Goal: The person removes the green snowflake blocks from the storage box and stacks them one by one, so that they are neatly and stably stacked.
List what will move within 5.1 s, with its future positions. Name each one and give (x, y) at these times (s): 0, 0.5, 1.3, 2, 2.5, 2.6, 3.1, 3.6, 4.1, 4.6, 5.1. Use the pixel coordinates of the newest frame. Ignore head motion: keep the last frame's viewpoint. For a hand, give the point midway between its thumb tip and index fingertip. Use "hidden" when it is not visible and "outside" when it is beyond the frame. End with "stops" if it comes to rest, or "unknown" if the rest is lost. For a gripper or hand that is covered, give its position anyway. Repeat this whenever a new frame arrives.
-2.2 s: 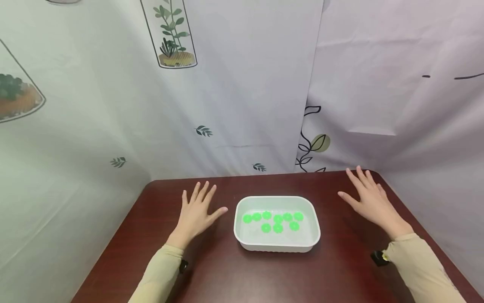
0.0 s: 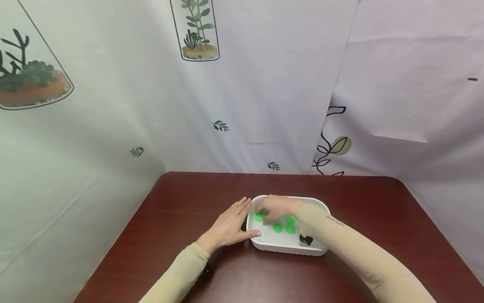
green snowflake block: (259, 217) (260, 220) (260, 221) (279, 196) (318, 173) (325, 170) (354, 172) (357, 190) (353, 201) stops
right hand: (256, 221) (257, 225) (257, 224) (275, 195) (316, 171) (325, 168) (355, 170) (359, 189) (355, 201) stops

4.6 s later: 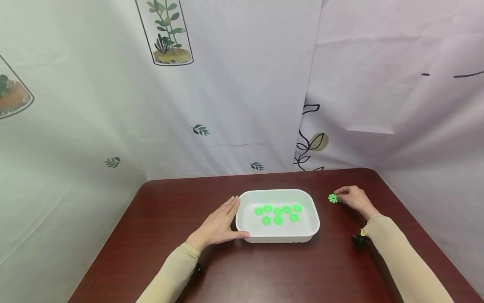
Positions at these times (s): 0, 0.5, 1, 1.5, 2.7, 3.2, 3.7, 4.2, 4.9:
right hand: (336, 198) (337, 195) (337, 196) (338, 197) (294, 178) (263, 188) (254, 206) (251, 214) (252, 219)

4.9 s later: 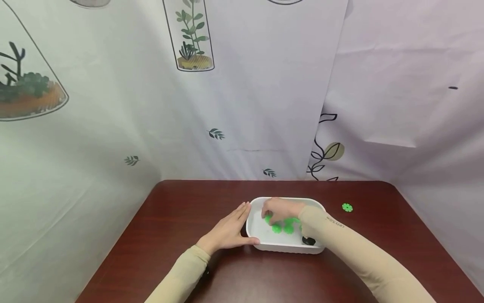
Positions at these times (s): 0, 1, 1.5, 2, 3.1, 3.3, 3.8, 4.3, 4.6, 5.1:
green snowflake block: (268, 219) (279, 201) (313, 176) (340, 177) (348, 203) stops
right hand: (263, 224) (276, 200) (314, 174) (342, 175) (350, 201) (350, 203) stops

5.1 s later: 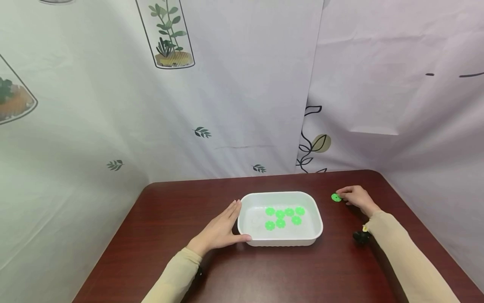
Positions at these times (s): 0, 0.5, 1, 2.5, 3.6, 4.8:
right hand: (338, 196) (339, 196) (341, 185) (268, 200) (268, 218) (272, 219)

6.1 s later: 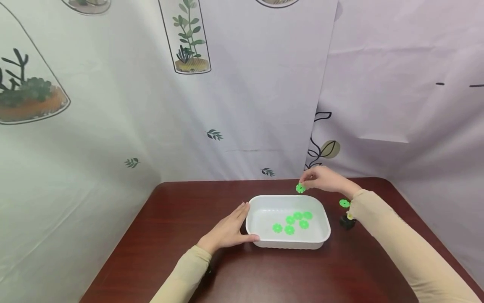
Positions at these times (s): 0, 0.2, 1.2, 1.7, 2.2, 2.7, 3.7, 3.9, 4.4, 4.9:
green snowflake block: (300, 188) (308, 184) (341, 185) (346, 191) (344, 199) stops
right hand: (299, 187) (307, 182) (344, 185) (349, 190) (347, 197) (347, 198) (343, 204) stops

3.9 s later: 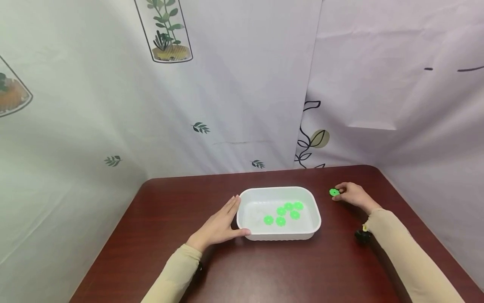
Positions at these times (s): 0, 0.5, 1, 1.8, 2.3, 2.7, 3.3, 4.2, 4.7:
right hand: (334, 195) (333, 196) (333, 195) (333, 194) (321, 177) (296, 172) (266, 194) (257, 214) (261, 219)

